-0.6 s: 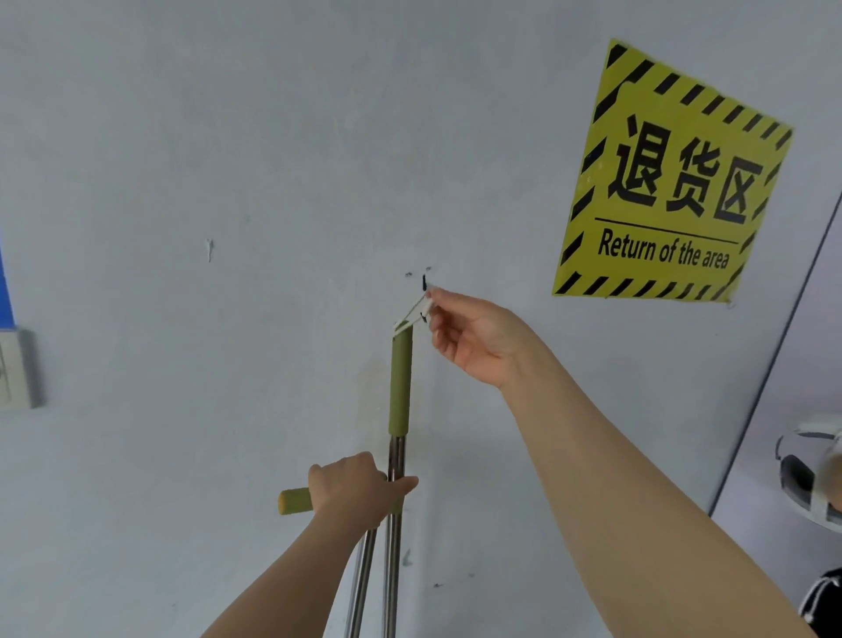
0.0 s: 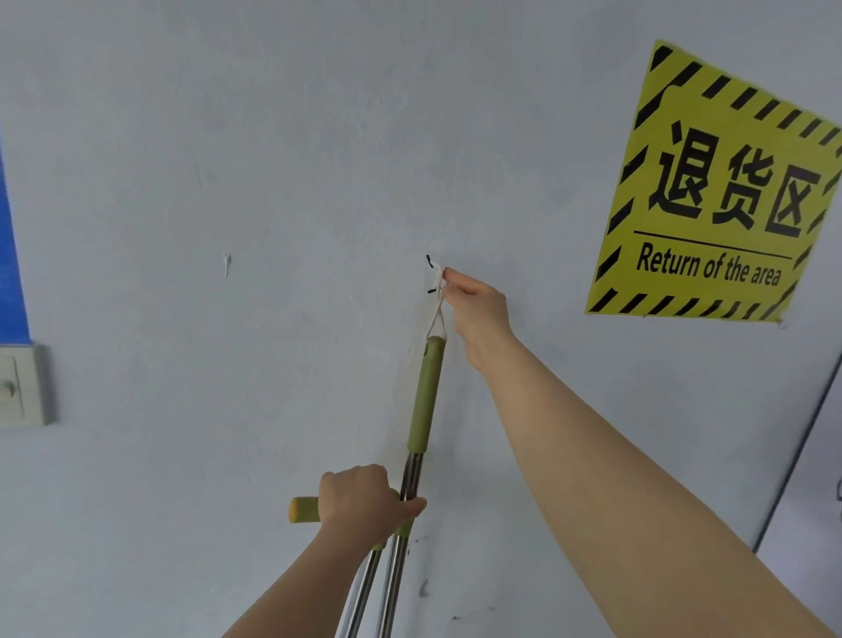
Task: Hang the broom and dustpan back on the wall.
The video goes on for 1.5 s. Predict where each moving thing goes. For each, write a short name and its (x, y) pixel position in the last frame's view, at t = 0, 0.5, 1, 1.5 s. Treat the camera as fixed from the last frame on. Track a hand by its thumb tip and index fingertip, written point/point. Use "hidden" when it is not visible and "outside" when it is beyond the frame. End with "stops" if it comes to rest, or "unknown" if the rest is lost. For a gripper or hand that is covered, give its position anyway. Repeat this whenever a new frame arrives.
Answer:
right hand: (449, 295)/(431, 276) (431, 290)/(427, 289) (436, 301)/(434, 302) (439, 307)/(434, 308)

